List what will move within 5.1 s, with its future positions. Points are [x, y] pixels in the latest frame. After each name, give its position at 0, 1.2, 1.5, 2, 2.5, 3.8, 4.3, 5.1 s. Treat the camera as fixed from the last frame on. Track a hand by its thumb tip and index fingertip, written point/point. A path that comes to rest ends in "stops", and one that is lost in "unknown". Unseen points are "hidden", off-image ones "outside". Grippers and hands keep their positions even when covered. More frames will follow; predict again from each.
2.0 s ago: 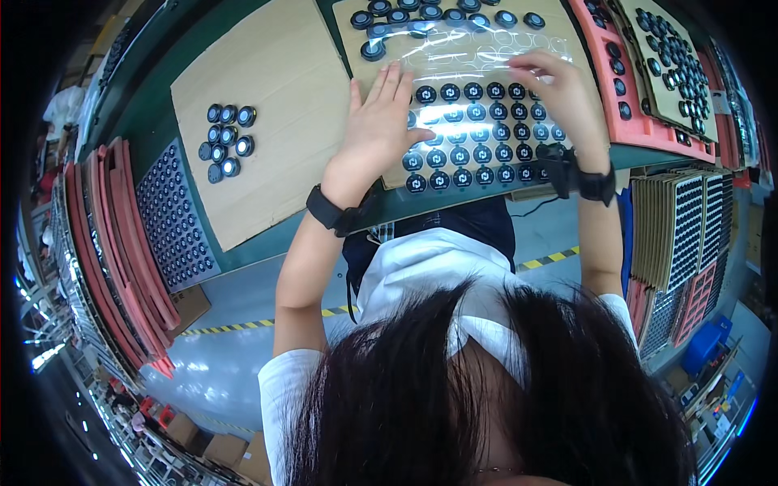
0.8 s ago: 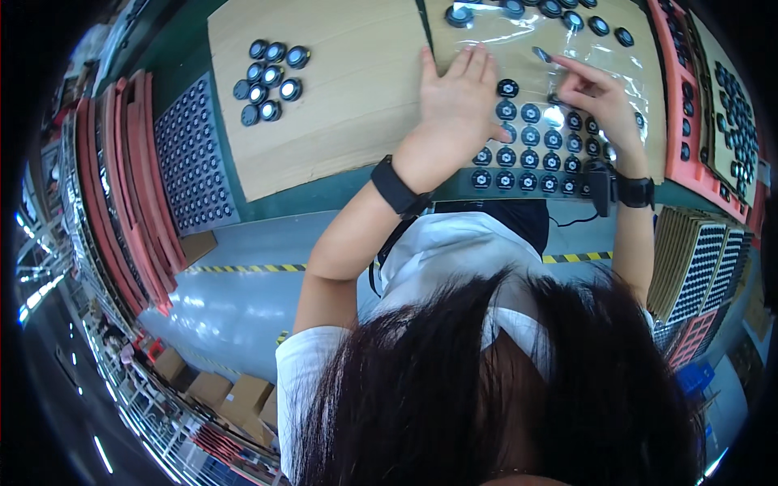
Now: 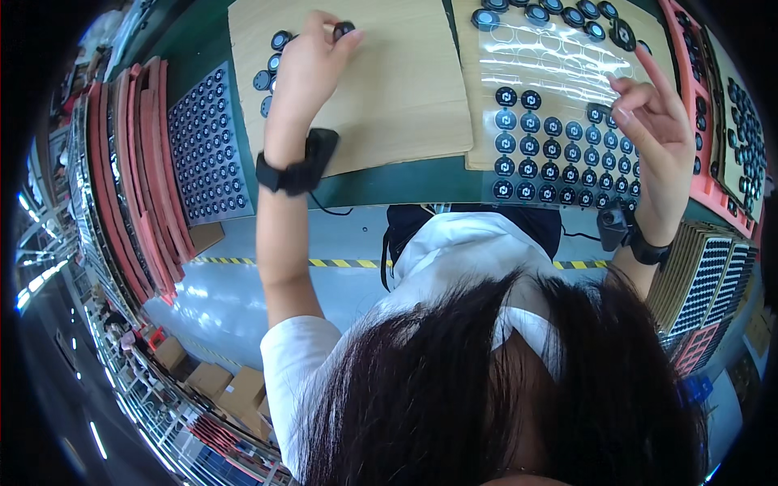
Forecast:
round black device: [344, 32] [501, 88] [512, 89] [531, 97] [557, 105] [582, 110] [525, 37] hidden
round black logo sticker: hidden [511, 91] [509, 89] [526, 95] [548, 102] [571, 105] [521, 37] hidden
round black logo sticker: [624, 34] hidden hidden hidden hidden hidden [648, 63] [621, 75]
left hand: [362, 40]/[338, 31] [489, 99]/[446, 57] [518, 113]/[474, 64] [544, 120]/[484, 66] [563, 126]/[507, 67] [556, 120]/[523, 57] [512, 53]/[522, 24] outside
right hand: [616, 115]/[627, 51] [530, 71]/outside [525, 68]/outside [540, 77]/[567, 8] [562, 83]/[596, 18] [586, 102]/[630, 34] [614, 111]/[659, 75] [625, 112]/[634, 91]

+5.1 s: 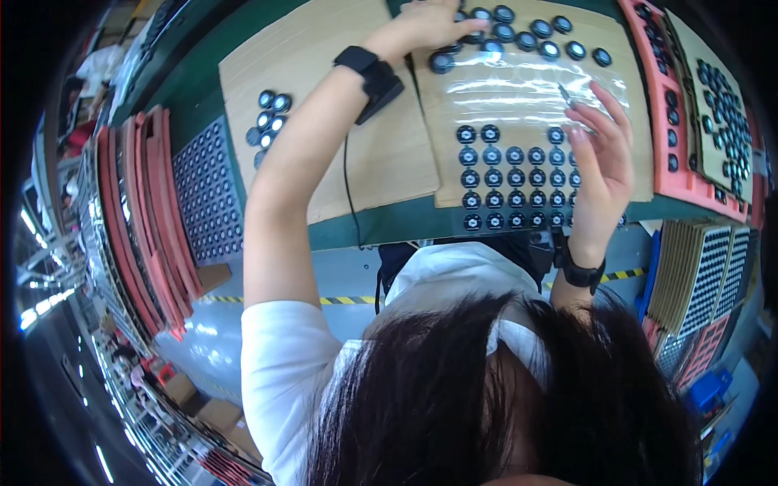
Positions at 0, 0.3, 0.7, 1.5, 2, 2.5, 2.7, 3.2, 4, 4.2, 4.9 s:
round black device: [267, 100] [267, 100] [268, 102] [408, 145] [435, 161] [446, 155] [443, 163] [454, 153] outside hidden hidden
round black logo sticker: [564, 94] [561, 96] [536, 109] [459, 149] [446, 160] [454, 153] [446, 144] [445, 132] hidden hidden hidden
left hand: [478, 26]/outside [441, 36]/outside [273, 108]/[274, 86] [415, 157]/[390, 101] [426, 169]/[401, 110] [442, 159]/[406, 102] [443, 154]/[402, 98] [442, 135]/[396, 84] outside [520, 18]/[521, 8] [462, 108]/[447, 85]
right hand: [572, 130]/[577, 106] [571, 129]/[573, 104] [549, 128]/[550, 112] [469, 125]/[485, 140] [464, 139]/[470, 156] [464, 116]/[474, 138] [467, 125]/[472, 137] [455, 134]/[465, 127] [553, 127]/[584, 86] [535, 122]/[540, 95] [494, 128]/[493, 122]

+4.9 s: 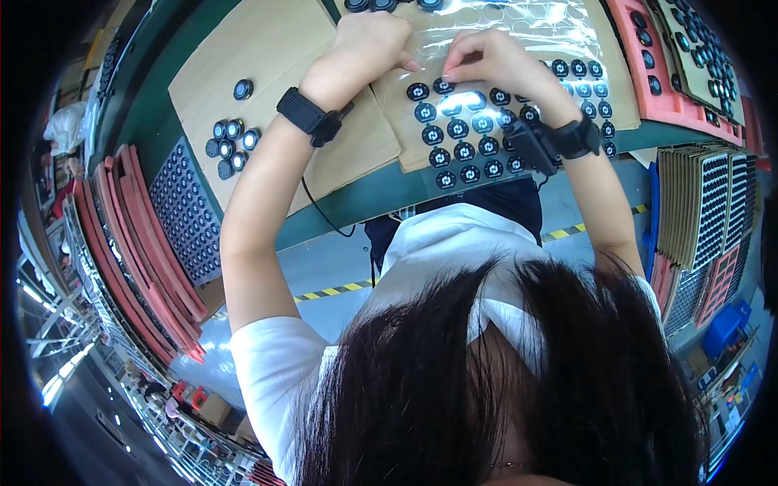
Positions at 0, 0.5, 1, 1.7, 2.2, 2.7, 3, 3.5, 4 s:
round black device: [243, 89] [243, 89] [243, 89] [243, 89] [243, 89] [257, 72] [313, 74] [342, 97] [359, 126]
round black logo sticker: [417, 91] [417, 91] [417, 91] [417, 95] [434, 90] [448, 65] [374, 72] [348, 92] [331, 153]
round black logo sticker: [444, 85] [416, 67] hidden hidden hidden hidden hidden hidden hidden
clear plastic sticker sheet: [504, 83] [504, 84] [502, 83] [496, 81] [484, 84] [489, 90] stops
left hand: [412, 66]/[390, 47] [399, 63]/[391, 47] [395, 61]/[388, 51] [402, 54]/[390, 50] [398, 68]/[385, 60] [272, 70]/[249, 71] [323, 99]/[304, 52] [372, 107]/[331, 60] [381, 144]/[350, 79]
right hand: [448, 78]/[447, 72] [441, 85]/[426, 61] [428, 88]/[427, 81] [423, 86]/[397, 54] [458, 81]/[431, 26] [474, 59]/outside [392, 45]/outside [376, 61]/outside [359, 102]/outside

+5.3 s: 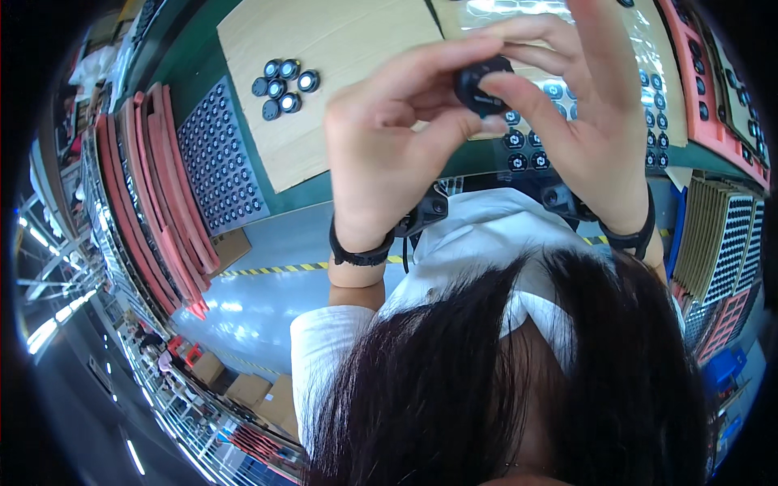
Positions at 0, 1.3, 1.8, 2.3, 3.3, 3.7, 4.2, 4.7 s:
round black device: [484, 85] hidden hidden [368, 106] [405, 100] [417, 81] hidden hidden
round black device: [309, 81] [309, 81] [307, 77] [413, 69] [460, 50] [491, 19] outside hidden
round black logo sticker: hidden hidden [489, 21] [472, 57] [451, 49] [459, 35] hidden hidden
left hand: [482, 110]/[483, 41] [321, 72]/[309, 52] [315, 77]/[313, 58] [441, 99]/[405, 44] [453, 61]/[381, 28] [482, 61]/[420, 10] outside outside
right hand: [496, 66]/outside [504, 67]/[490, 30] [515, 65]/[510, 32] [479, 40]/[492, 54] [458, 33]/[463, 31] [462, 33]/[485, 26] [646, 77]/[679, 51] [638, 87]/[652, 63]

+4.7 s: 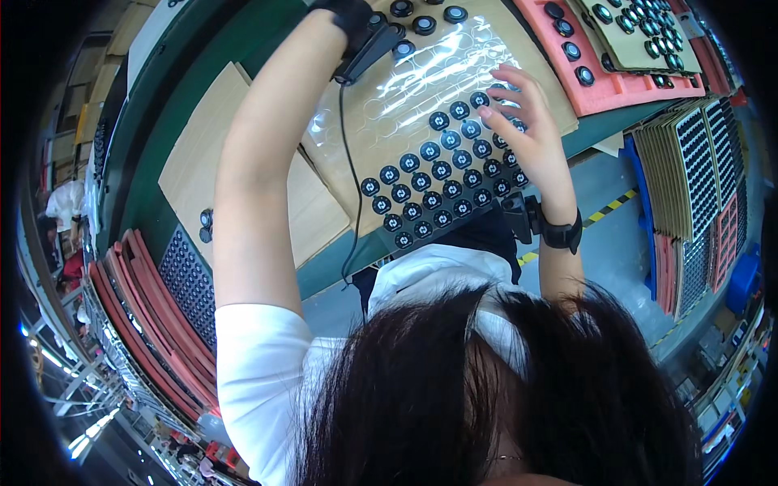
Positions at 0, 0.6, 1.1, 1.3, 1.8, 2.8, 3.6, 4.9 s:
round black device: [217, 214] [217, 214] [217, 214] [217, 214] [217, 214] [221, 206] [270, 192] [258, 213]
round black logo sticker: [439, 120] [439, 120] [439, 120] [439, 120] [442, 120] [353, 152] [299, 185] [263, 209]
round black logo sticker: [459, 109] [459, 109] [457, 111] [482, 82] hidden hidden hidden hidden
left hand: outside outside/[478, 6] [426, 142]/[434, 84] [429, 147]/[432, 85] [422, 156]/[414, 88] [232, 197]/[215, 210] [260, 197]/[262, 166] [276, 212]/[236, 212]
right hand: [483, 113]/[494, 75] [470, 112]/[469, 101] [460, 101]/[455, 91] [464, 106]/[462, 101] [448, 115]/[418, 66] [375, 148]/[345, 80] [292, 180]/[289, 82] [251, 213]/[234, 128]

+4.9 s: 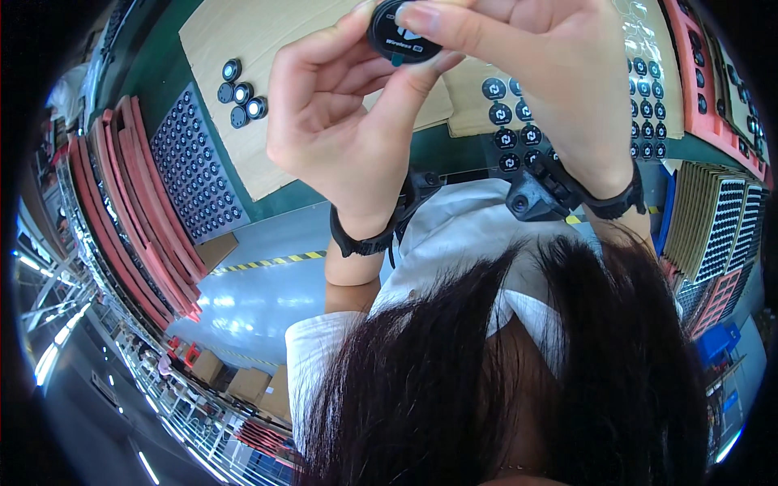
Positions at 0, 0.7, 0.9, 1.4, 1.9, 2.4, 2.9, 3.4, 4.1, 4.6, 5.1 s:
round black device: [405, 30] [330, 74] [316, 84] [291, 103] [350, 88] [354, 78] [363, 68] [373, 66] [426, 67] hidden hidden
round black device: [231, 70] [231, 70] [235, 69] [324, 34] [430, 48] [437, 36] [449, 29] [456, 24] [491, 34] hidden hidden
round black logo sticker: hidden hidden outside [472, 21] [455, 50] [453, 37] [470, 31] [459, 26] [492, 37] hidden hidden
left hand: [406, 51]/[341, 26] [199, 66]/[204, 80] [243, 66]/[225, 56] [301, 45]/[311, 16] [444, 92]/[407, 12] [451, 80]/outside [465, 76]/outside [473, 66]/outside [475, 57]/outside outside unknown
right hand: [417, 17]/outside [496, 31]/outside [494, 40]/outside [486, 24]/[504, 25] [469, 17]/[495, 34] [474, 5]/[491, 24] outside/[494, 17] outside/[494, 16] [500, 30]/outside [673, 120]/[692, 100] [668, 113]/[680, 94]

